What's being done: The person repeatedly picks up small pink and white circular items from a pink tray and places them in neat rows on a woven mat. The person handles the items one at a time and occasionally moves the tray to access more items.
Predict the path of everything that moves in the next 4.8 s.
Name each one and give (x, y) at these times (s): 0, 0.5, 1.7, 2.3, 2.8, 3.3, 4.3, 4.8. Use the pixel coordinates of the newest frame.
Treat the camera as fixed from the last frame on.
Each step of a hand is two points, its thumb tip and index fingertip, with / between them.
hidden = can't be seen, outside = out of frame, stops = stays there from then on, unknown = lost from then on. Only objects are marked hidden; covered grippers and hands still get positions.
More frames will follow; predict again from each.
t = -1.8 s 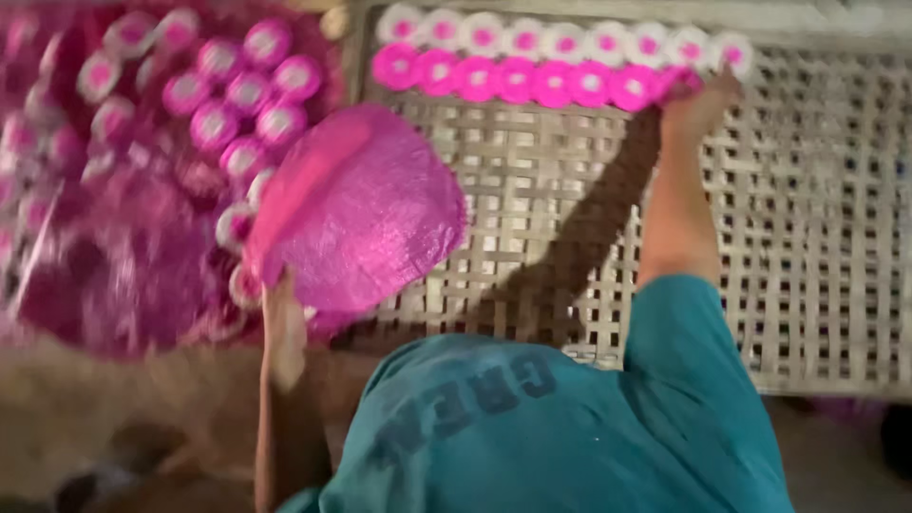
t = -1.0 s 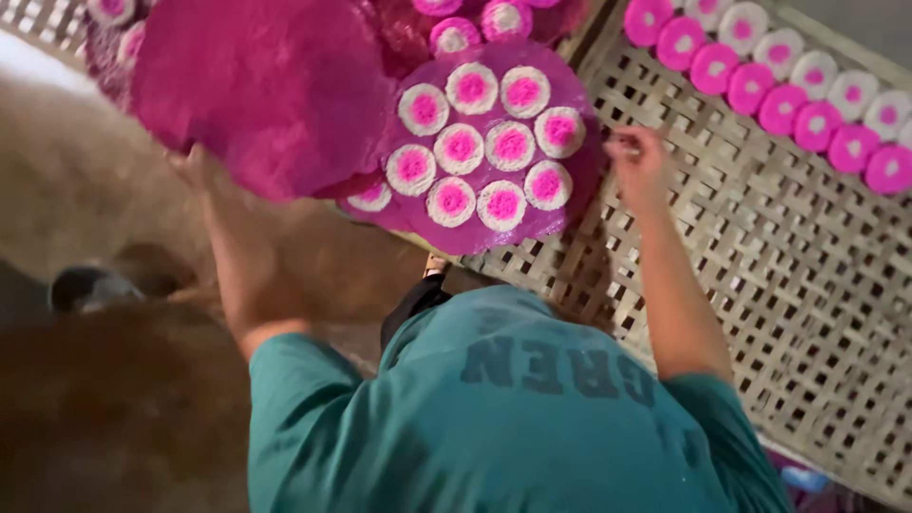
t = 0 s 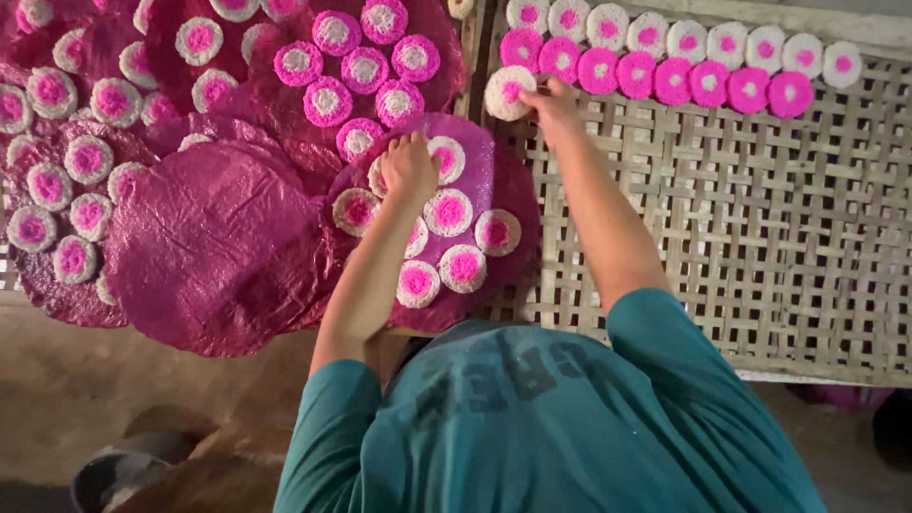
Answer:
white disc with pink center: (510, 93) (512, 71) stops
white disc with pink center: (442, 160) (452, 133) (552, 77) stops
white disc with pink center: (385, 174) (385, 174) (465, 164) (583, 105) (598, 79) stops
white disc with pink center: (447, 212) (447, 212) hidden (442, 214) (543, 175) (609, 113) (620, 83) (620, 83)
white disc with pink center: (496, 232) (496, 232) (496, 232) (496, 232) (496, 232) (479, 238) (628, 114) (640, 87)
white disc with pink center: (412, 237) (412, 237) (412, 237) (412, 237) (412, 237) (412, 237) (376, 225) (485, 197)
left hand: (437, 156)/(422, 138) (459, 142)/(447, 134) (469, 190)/(453, 167) (433, 219)/(422, 209) (512, 231)/(503, 205) (461, 242)/(458, 227) (364, 231)/(359, 208) (470, 233)/(452, 207)
right hand: (523, 94)/(530, 82) (491, 115)/(499, 114) (475, 162)/(466, 158) (586, 108)/(597, 90) (541, 180)/(535, 171) (608, 107)/(620, 92) (625, 115)/(642, 96) (492, 193)/(475, 195)

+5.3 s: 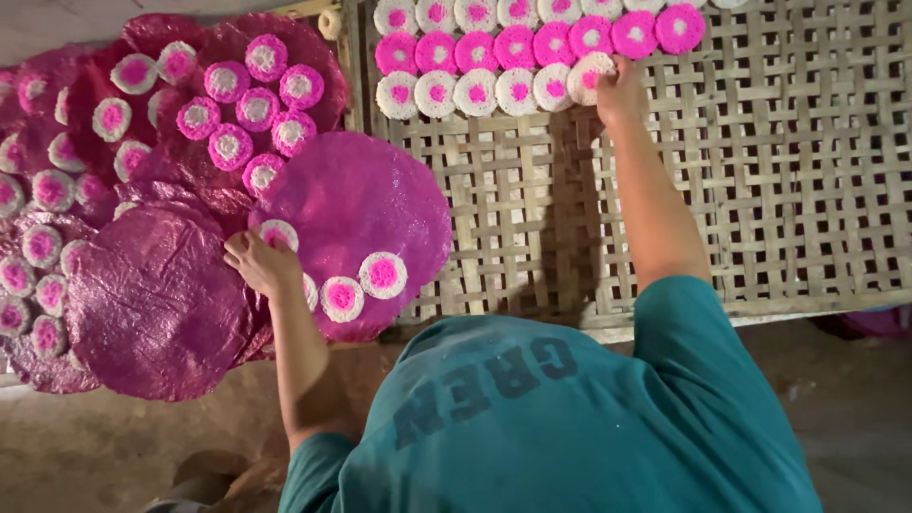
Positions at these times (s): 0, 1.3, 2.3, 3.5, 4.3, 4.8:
white disc with pink center: (591, 78) (574, 94) stops
white disc with pink center: (278, 238) (314, 194) (613, 91) stops
white disc with pink center: (382, 275) (382, 275) (382, 241) (653, 87) stops
white disc with pink center: (341, 298) (341, 298) (341, 298) (378, 266) (697, 44) (710, 27)
white disc with pink center: (305, 292) (305, 292) (305, 292) (305, 292) (272, 315) (364, 242)
left hand: (278, 237)/(250, 238) (325, 215)/(307, 192) (385, 257)/(374, 248) (369, 287)/(360, 274) (261, 317)/(236, 312) (346, 265)/(337, 253)
right hand: (599, 84)/(612, 67) (411, 205)/(404, 196) (541, 132)/(551, 129) (479, 199)/(463, 206) (700, 39)/(719, 12) (560, 122)/(551, 130)

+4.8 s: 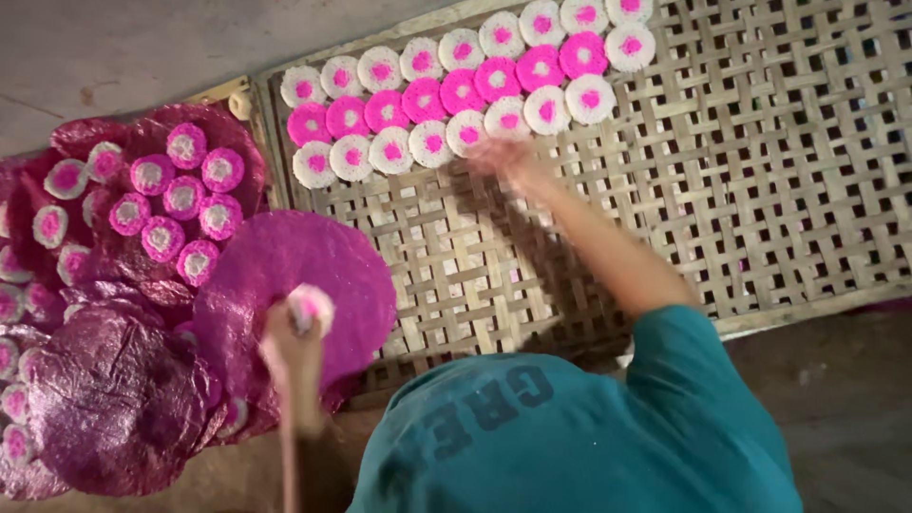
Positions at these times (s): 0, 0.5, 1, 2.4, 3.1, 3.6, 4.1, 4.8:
round pink plastic sheet: (117, 399) (117, 399) (117, 399) (117, 399) (117, 399) (117, 399) (203, 485) outside
round magenta plastic sheet: (295, 311) (295, 294) (319, 302) (174, 406) (78, 458) outside outside outside
white disc with pink center: (309, 309) (623, 91) (628, 62) hidden (666, 105) stops
left hand: (318, 318)/(307, 307) (372, 288)/(325, 264) (331, 337)/(285, 335) (160, 454)/(132, 475) outside unknown
right hand: (508, 144)/(501, 152) (620, 96)/(628, 75) (647, 44)/(656, 31) (358, 365)/(347, 360) (374, 343)/(369, 342) (331, 319)/(334, 307) (346, 324)/(354, 309) outside

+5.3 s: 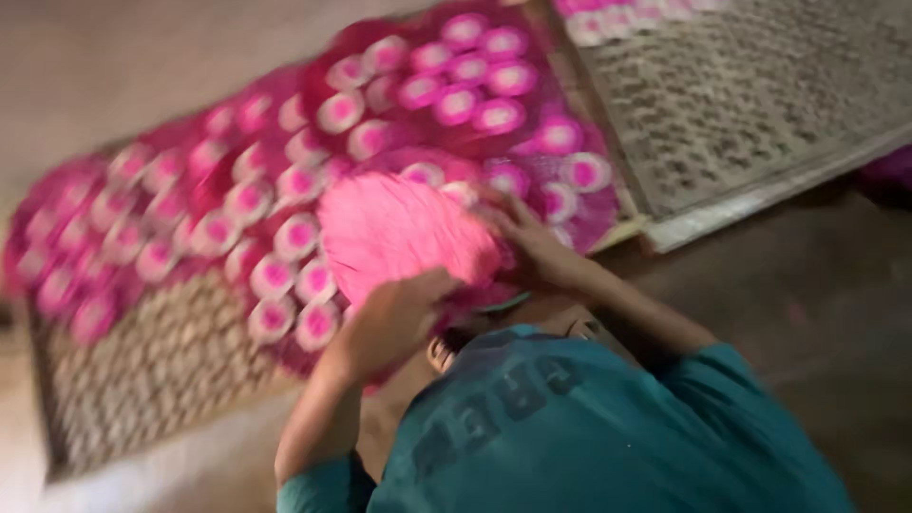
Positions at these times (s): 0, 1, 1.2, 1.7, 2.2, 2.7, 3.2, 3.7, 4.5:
round pink plastic sheet: (409, 242) (910, 243) outside outside outside outside hidden hidden hidden
round magenta plastic sheet: (409, 242) outside outside outside outside outside hidden hidden hidden
left hand: (439, 311)/(455, 289) (838, 152)/(861, 130) (753, 124)/(755, 97) (757, 84)/(757, 49) (870, 57)/(850, 53) (869, 70)/(851, 56) (719, 246)/(703, 241) (618, 332)/(597, 332) (279, 316)/(265, 315)
right hand: (493, 281)/(473, 218) outside outside outside outside outside (754, 17)/(751, 0) (552, 101)/(544, 100) (289, 150)/(283, 143)

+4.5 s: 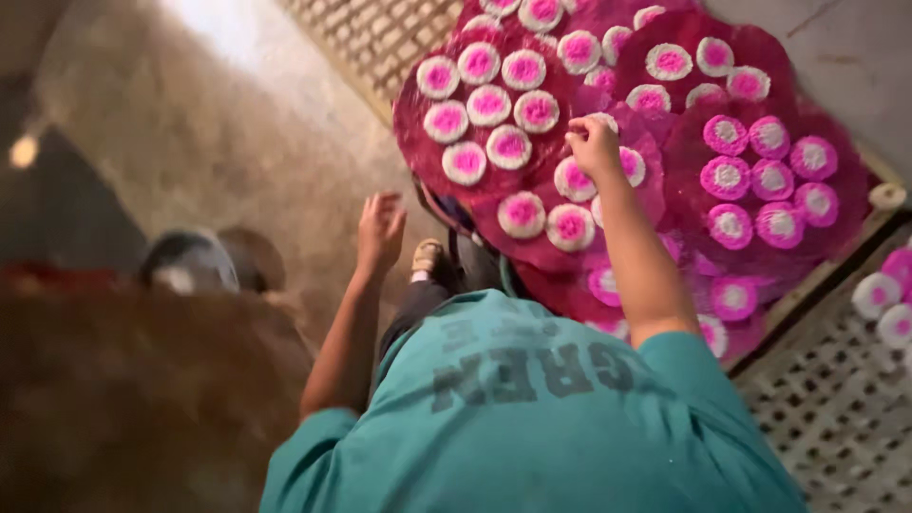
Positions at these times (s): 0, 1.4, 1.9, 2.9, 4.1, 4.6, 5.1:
round dark red plastic sheet: (567, 200) (630, 245) (594, 204) (778, 286) stops
white disc with pink center: hidden (735, 196) (735, 196) (760, 220) (911, 320) outside outside
white disc with pink center: hidden (781, 219) (781, 219) (781, 219) (822, 236) (903, 346) outside
white disc with pink center: hidden (793, 263) (793, 263) (793, 263) (793, 263) (882, 325) outside
left hand: (405, 216)/(400, 202) (541, 236)/(538, 193) (521, 183)/(515, 177) (734, 237)/(740, 209) (738, 234)/(735, 222) (753, 293)/(761, 269) (810, 362)/(815, 340)
right hand: (570, 138)/(573, 129) (726, 261)/(736, 261) (665, 200)/(680, 196) (788, 353)/(794, 345) (866, 305)/(881, 304) (830, 330)/(847, 322) (837, 361)/(809, 345)

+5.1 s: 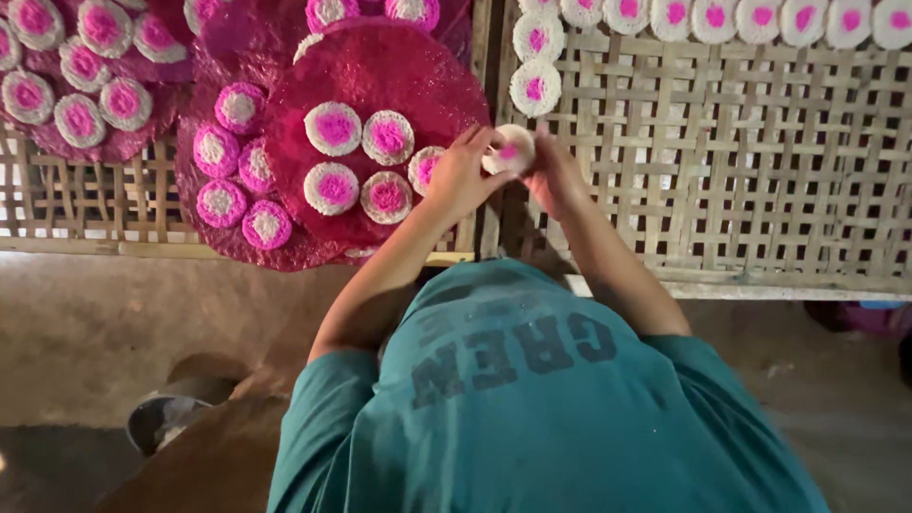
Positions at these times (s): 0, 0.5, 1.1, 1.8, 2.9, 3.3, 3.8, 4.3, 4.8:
white disc with pink center: (507, 151) (535, 141) (539, 130) stops
white disc with pink center: (428, 171) (448, 177) (526, 173) stops
white disc with pink center: (388, 137) (388, 137) (402, 133) (519, 219) stops
white disc with pink center: (386, 197) (386, 197) (386, 197) (386, 197) (449, 192) (598, 78) (585, 53) (577, 48) (577, 48)
white disc with pink center: (332, 128) (332, 128) (332, 128) (332, 128) (332, 128) (356, 128) (367, 125) (581, 99) (587, 107)
left hand: (501, 170)/(489, 147) (448, 173)/(437, 161) (391, 129)/(374, 102) (501, 221)/(495, 171) (450, 196)/(442, 182) (349, 116)/(316, 98) (370, 123)/(360, 120) (379, 154)/(360, 131) (369, 182)/(357, 177)
right hand: (541, 136)/(516, 139) (541, 139)/(552, 113) (536, 169)/(540, 145) (537, 212)/(522, 201) (544, 197)/(537, 191) (597, 84)/(603, 67) (574, 65)/(589, 42) (586, 119)/(585, 102) (578, 117)/(589, 91)

